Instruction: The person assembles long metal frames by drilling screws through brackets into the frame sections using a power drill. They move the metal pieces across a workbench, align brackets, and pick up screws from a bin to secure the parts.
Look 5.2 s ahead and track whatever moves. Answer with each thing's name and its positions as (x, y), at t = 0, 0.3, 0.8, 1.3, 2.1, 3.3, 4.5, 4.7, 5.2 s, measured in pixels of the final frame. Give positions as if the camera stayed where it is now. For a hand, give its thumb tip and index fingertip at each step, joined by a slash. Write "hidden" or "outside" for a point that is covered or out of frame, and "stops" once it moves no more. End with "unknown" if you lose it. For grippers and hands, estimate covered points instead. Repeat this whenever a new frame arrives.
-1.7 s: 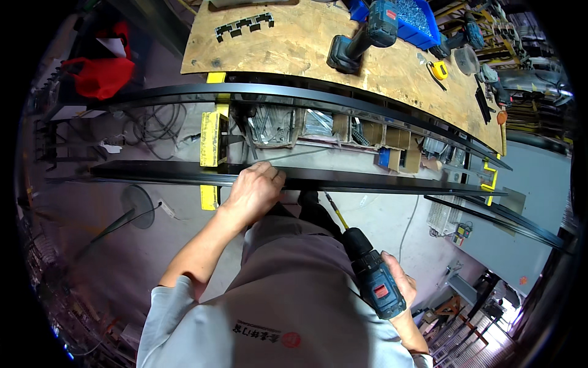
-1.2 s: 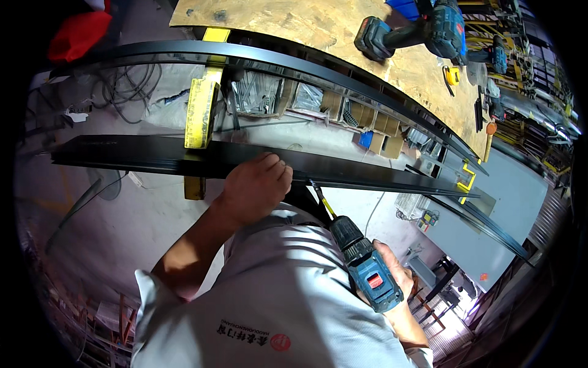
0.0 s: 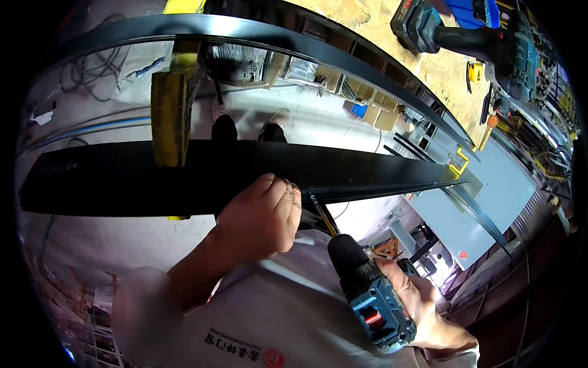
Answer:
blue cordless drill with yellow bit: (372, 304) (371, 311) (368, 305) (360, 301) (507, 104) (509, 100) stops
wide long black metal profile: (266, 175) (266, 173) (262, 174) (258, 164) (305, 159) (365, 146) (356, 166) (309, 171) (236, 171)
left hand: (289, 196)/(289, 193) (288, 200)/(291, 192) (287, 203)/(290, 190) (286, 199)/(288, 188) (231, 171)/(228, 160) (359, 165)/(354, 164) (324, 195)/(322, 180) (302, 219)/(297, 205) (303, 215)/(298, 192)
right hand: (366, 307)/(375, 258) (370, 308)/(375, 258) (369, 304)/(372, 253) (363, 302)/(370, 246) (479, 84)/(493, 81) (423, 173)/(421, 166) (457, 3)/outside (450, 5)/outside (489, 16)/(487, 12)

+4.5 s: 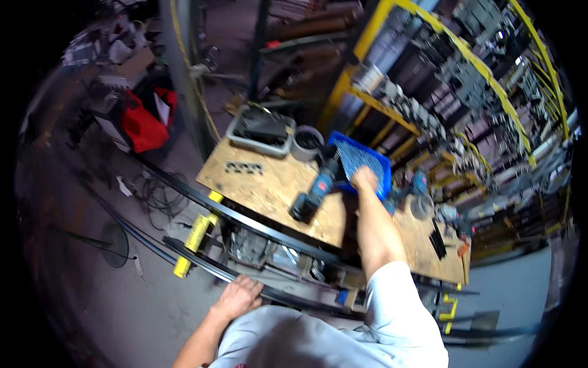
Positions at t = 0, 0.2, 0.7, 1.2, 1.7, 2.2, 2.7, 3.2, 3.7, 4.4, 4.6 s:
blue cordless drill with yellow bit: (393, 201) (393, 201) (393, 201) (393, 201) (393, 201) (393, 201) (393, 216) (276, 345) (266, 338) (269, 340) (259, 336)
wide long black metal profile: (289, 299) (253, 286) (216, 267) (257, 289) stops
small silver screw: hidden hidden hidden (278, 257) (270, 286) (262, 274) (254, 262) (246, 251) (233, 261) (238, 270) (233, 270)
left hand: (258, 301)/(256, 289) (237, 300)/(235, 289) (232, 282)/(233, 271) (263, 268)/(271, 271) (272, 300)/(272, 307) (231, 296)/(231, 305) (226, 298)/(232, 304) (236, 249)/(240, 256) (228, 252)/(233, 259) (233, 262)/(239, 268) (229, 261)/(236, 268)
right hand: (356, 180)/(358, 176) (361, 184)/(362, 178) (379, 172)/(379, 169) (289, 259)/(288, 254) (284, 298)/(280, 288) (361, 237)/(385, 225) (378, 221)/(384, 215) (276, 333)/(295, 307) (266, 331)/(279, 311) (276, 337)/(283, 317) (268, 333)/(275, 312)

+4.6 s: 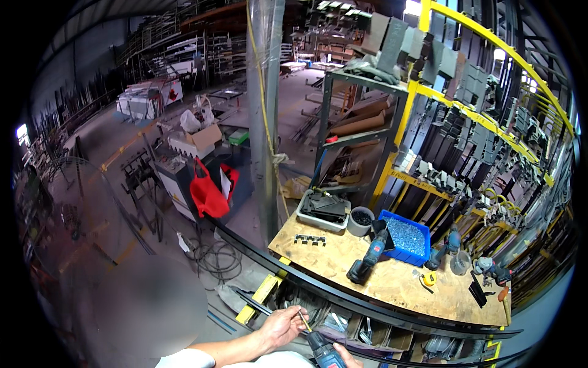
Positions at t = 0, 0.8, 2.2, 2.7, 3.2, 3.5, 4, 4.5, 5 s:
blue cordless drill with yellow bit: (325, 353) (284, 330) (252, 315) (243, 308) (241, 308) (238, 307) (237, 314) (241, 306) (261, 285)
wide long black metal profile: (358, 355) (279, 308) (286, 318) (287, 321) (288, 322) (288, 324) (287, 326) (286, 321) (285, 310)
small silver screw: (300, 313) (283, 314) (255, 309) (250, 300) (249, 300) (249, 298) (250, 300) (249, 297) hidden
left hand: (296, 306)/(302, 311) (238, 298)/(241, 290) (238, 300)/(243, 294) stops
right hand: (325, 365)/(335, 343) (287, 351)/(300, 327) (252, 319)/(259, 300) (248, 306)/(252, 285) (249, 301)/(248, 287) (247, 298)/(247, 285) (244, 299)/(251, 289) (245, 299)/(249, 286) (268, 310)/(276, 282)

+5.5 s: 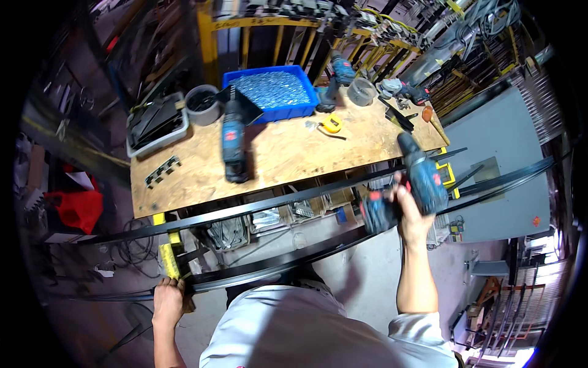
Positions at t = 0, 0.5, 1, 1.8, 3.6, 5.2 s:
blue cordless drill with yellow bit: (423, 179) (389, 119) (399, 124) stops
wide long black metal profile: (294, 260) (338, 248) (361, 227) (420, 200) (506, 199) (543, 210)
left hand: (186, 296)/(181, 286) (265, 292)/(267, 296) (306, 273)/(305, 275) (382, 225)/(374, 220) unknown
right hand: (395, 189)/(400, 173) (368, 130)/(375, 120) (412, 197)/(417, 180) (437, 194)/(437, 195) (489, 240)/(490, 238) (499, 220)/(498, 219)

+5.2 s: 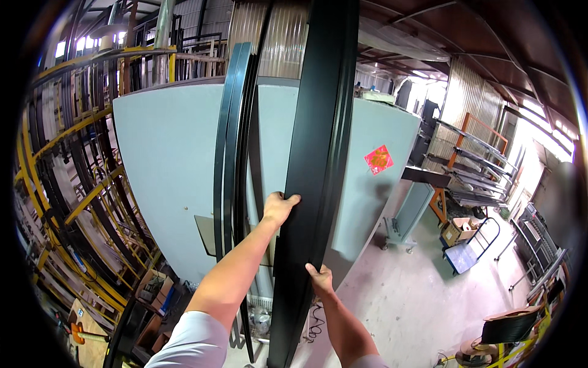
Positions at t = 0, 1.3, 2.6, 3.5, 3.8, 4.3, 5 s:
wide long black metal profile: (314, 184) (283, 242) (277, 294) (247, 304) stops
left hand: (293, 197)/(285, 199) outside outside unknown
right hand: (307, 265)/(308, 263) (290, 272)/(292, 276) (309, 285)/(315, 283) outside outside (122, 367)/(113, 358) unknown

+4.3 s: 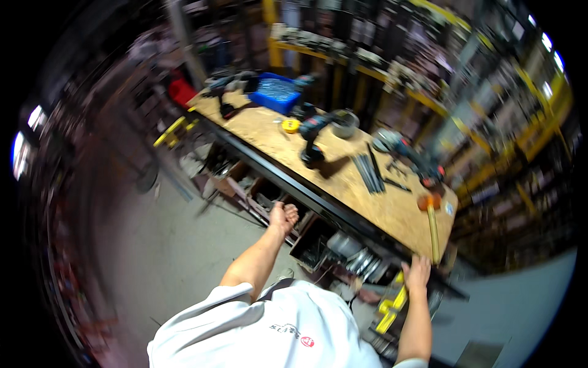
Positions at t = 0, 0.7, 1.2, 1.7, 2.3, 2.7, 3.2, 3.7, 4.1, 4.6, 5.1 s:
long black metal profile: (303, 191) (295, 176) (262, 199) (256, 210) (304, 262) (299, 257) (289, 254) (292, 257) (297, 260) (321, 263) (314, 257)
short black strip: (375, 166) (375, 166) (375, 166) (375, 166) (375, 166) (375, 166) (375, 166) (390, 173) (404, 220) (352, 295) (359, 325)
left hand: (282, 199)/(292, 204) (274, 173)/(289, 169) (255, 188)/(269, 188) (242, 204)/(255, 209) (237, 197)/(244, 199) (227, 181)/(227, 177) (303, 229)/(296, 230) (302, 231)/(296, 232) (302, 231)/(295, 232) (341, 286)/(345, 275) (335, 277)/(336, 269)
right hand: (405, 265)/(415, 256) (435, 284)/(440, 274) (422, 307)/(424, 292) (401, 315)/(404, 302) (370, 303)/(376, 295) (353, 286)/(353, 286) (372, 209)/(377, 211) (396, 187)/(401, 187) (403, 241)/(408, 236) (357, 317)/(355, 309) (359, 346)/(365, 338)

